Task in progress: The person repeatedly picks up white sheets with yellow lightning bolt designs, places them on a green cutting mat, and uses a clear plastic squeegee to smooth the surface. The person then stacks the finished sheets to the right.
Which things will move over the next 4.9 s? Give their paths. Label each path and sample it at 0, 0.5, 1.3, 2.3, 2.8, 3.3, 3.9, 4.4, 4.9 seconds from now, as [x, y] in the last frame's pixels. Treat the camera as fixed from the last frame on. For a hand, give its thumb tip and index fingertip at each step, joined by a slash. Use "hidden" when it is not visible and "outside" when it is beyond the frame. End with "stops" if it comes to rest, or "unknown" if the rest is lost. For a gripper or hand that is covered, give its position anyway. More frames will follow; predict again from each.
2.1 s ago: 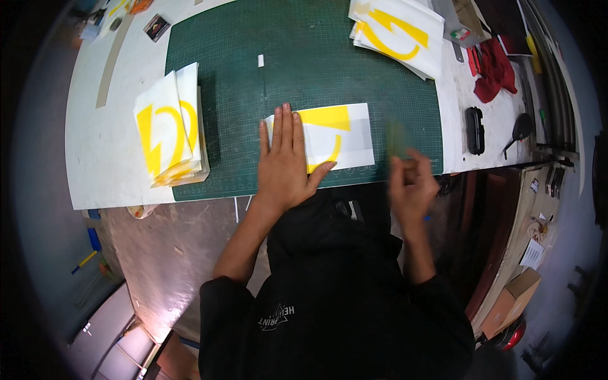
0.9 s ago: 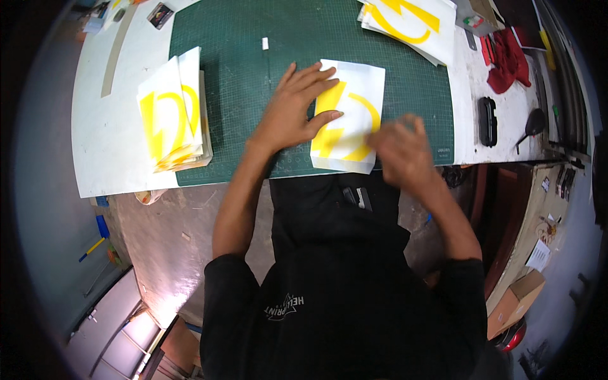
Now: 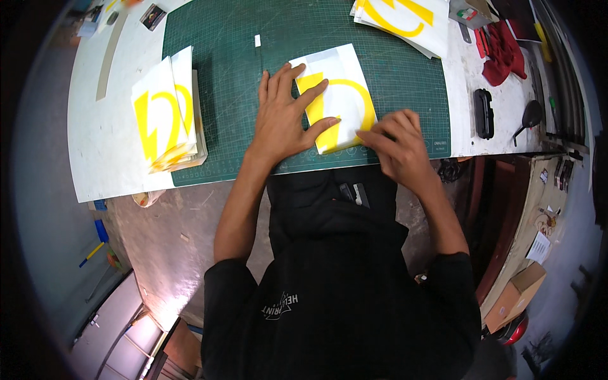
clear plastic squeegee: [359, 139] [415, 114] [421, 117] stops
white sheet with yellow lightning bolt: [334, 101] [335, 96] [165, 116] stops
white sheet with yellow lightning bolt: [403, 13] [403, 13] [405, 5] [321, 128] [329, 121] [325, 125] [330, 122] [333, 116] [332, 83]
left hand: [335, 128]/[323, 83] [340, 157]/[336, 97] [161, 158]/[164, 147] [272, 129]/[284, 121] [274, 135]/[268, 121] [276, 128]/[272, 114] [286, 123]/[271, 104] [276, 109]/[294, 85] [303, 112]/[274, 78]
right hand: [372, 146]/[360, 136] [424, 130]/[428, 113] [404, 45]/[402, 37] [372, 111]/[375, 99] [372, 119]/[378, 127] [371, 123]/[369, 122] [372, 112]/[363, 112] [386, 104]/[361, 95] [364, 106]/[369, 93]

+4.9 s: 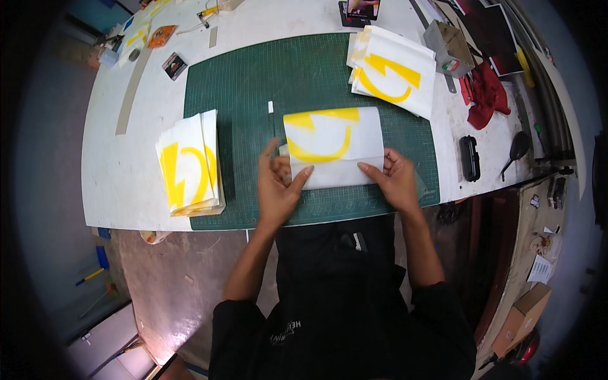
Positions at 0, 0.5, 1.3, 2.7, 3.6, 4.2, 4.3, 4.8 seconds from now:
white sheet with yellow lightning bolt: [333, 147] [332, 147] [330, 154] [331, 148] [329, 151] [328, 150] [327, 152] [327, 164]
left hand: [309, 172]/[284, 141] [322, 192]/[333, 172] [315, 216]/[306, 184] [321, 187]/[313, 147] [315, 202]/[296, 117] [318, 185]/[313, 144] [310, 182]/[310, 158] [312, 205]/[314, 187]
right hand: [361, 166]/[365, 153] [363, 186]/[365, 169] [336, 211]/[338, 192] [322, 165]/[321, 132] [338, 165]/[348, 132] [357, 178]/[351, 154] [356, 177]/[347, 159] [347, 204]/[345, 187]

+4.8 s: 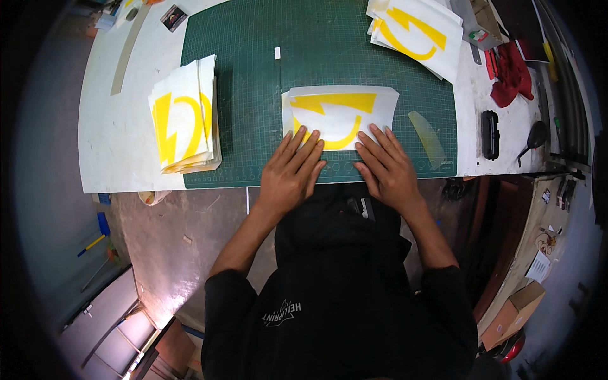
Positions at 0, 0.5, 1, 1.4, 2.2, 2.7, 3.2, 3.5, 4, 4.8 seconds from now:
clear plastic squeegee: [427, 139] [427, 139] [427, 139] [427, 139] [427, 139] [381, 125] [319, 111] [312, 104] [337, 125] [343, 118]
white sheet with yellow lightning bolt: [338, 119] [338, 120] [339, 120] [335, 118] [336, 121] [340, 120] [340, 120] [341, 118] [344, 119] [351, 129]
left hand: [319, 163]/[323, 143] [319, 164]/[321, 143] [306, 164]/[308, 145] [317, 147]/[310, 129] [321, 147]/[306, 92] [322, 146]/[302, 95] [324, 146]/[300, 95] [322, 147]/[298, 95] [327, 148]/[299, 95] [317, 85]/[342, 86]
right hand: [357, 166]/[357, 146] [359, 165]/[359, 146] [336, 167]/[336, 138] [369, 132]/[367, 116] [331, 124]/[333, 92] [406, 122]/[423, 101] [341, 127]/[338, 110] [321, 120]/[325, 105] [347, 146]/[354, 132] [352, 136]/[343, 126]

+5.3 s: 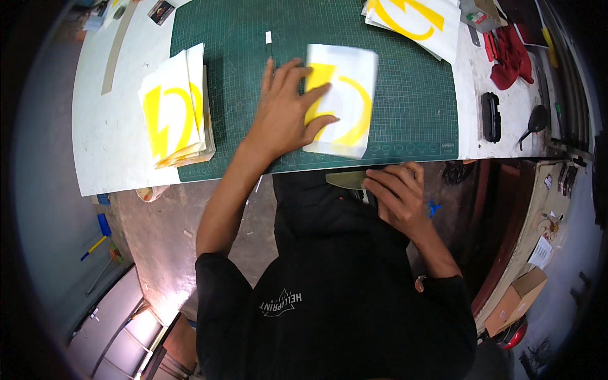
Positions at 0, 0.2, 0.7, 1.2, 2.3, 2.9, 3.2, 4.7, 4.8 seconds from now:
clear plastic squeegee: [350, 180] [342, 162] [354, 123] [437, 118] stops
white sheet with yellow lightning bolt: [341, 101] [332, 99] [331, 93] [320, 68] [173, 108] stops
white sheet with yellow lightning bolt: [417, 13] [417, 13] [417, 13] [417, 13] [323, 117] [357, 129] [345, 134] [340, 104] [339, 94]
left hand: [330, 120]/[329, 89] [330, 120]/[326, 89] [327, 154]/[332, 93] [286, 112]/[285, 105] [282, 117]/[297, 112] [297, 115]/[314, 126] [272, 116]/[263, 103] [278, 89]/[297, 82] [289, 112]/[294, 75]
right hand: [373, 190]/[365, 182] [363, 172]/[352, 164] [380, 133]/[378, 115] [417, 63]/[425, 44] [366, 134]/[368, 120] [409, 133]/[399, 119] [392, 129]/[369, 114] [383, 125]/[378, 105] [377, 122]/[378, 102]

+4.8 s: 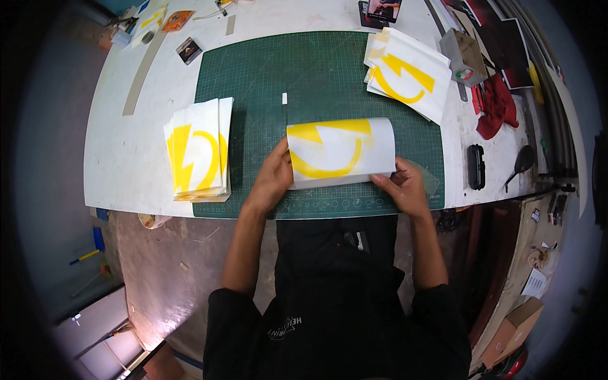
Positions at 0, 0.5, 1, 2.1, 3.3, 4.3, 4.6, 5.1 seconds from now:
white sheet with yellow lightning bolt: [340, 152] [334, 155] [331, 166] [335, 160] [337, 161] [332, 166] [328, 174] [330, 175]
left hand: [300, 169]/[304, 137] [329, 196]/[330, 177] [325, 211]/[329, 193] [336, 199]/[322, 155] [312, 213]/[297, 126] [310, 198]/[319, 181] [312, 215]/[318, 199] [312, 216]/[317, 200]
right hand: [372, 178]/[373, 161] [366, 170]/[374, 160] [354, 208]/[353, 196] [375, 125]/[383, 110] [324, 149]/[328, 119] [358, 193]/[349, 181] [354, 211]/[348, 198] [354, 213]/[349, 200]

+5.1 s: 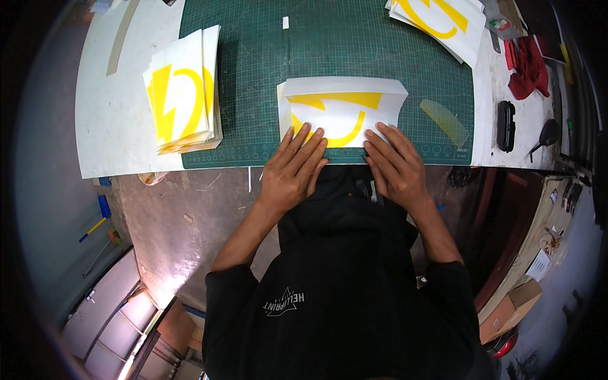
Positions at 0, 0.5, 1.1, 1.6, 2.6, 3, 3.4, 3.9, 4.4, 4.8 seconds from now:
clear plastic squeegee: [445, 123] [445, 123] [445, 123] [445, 123] [330, 126] [314, 92] [420, 89] [431, 108] [427, 61] [354, 98]
white sheet with yellow lightning bolt: [342, 113] [342, 112] [342, 111] [339, 113] [343, 107] [343, 106] [342, 103] [357, 114] [357, 99] [365, 90]
left hand: [321, 160]/[326, 141] [307, 165]/[307, 141] [322, 139]/[312, 120] [322, 140]/[315, 86] [328, 139]/[307, 91] [329, 138]/[308, 89] [339, 139]/[307, 93] [354, 147]/[317, 104] [359, 133]/[320, 94] [340, 71]/[341, 54]
right hand: [369, 159]/[365, 144] [351, 160]/[349, 140] [381, 133]/[375, 119] [352, 118]/[343, 85] [344, 147]/[343, 130] [329, 112]/[329, 91] [418, 109]/[430, 91] [417, 129]/[421, 115] [424, 82]/[429, 66] [382, 98]/[372, 91]

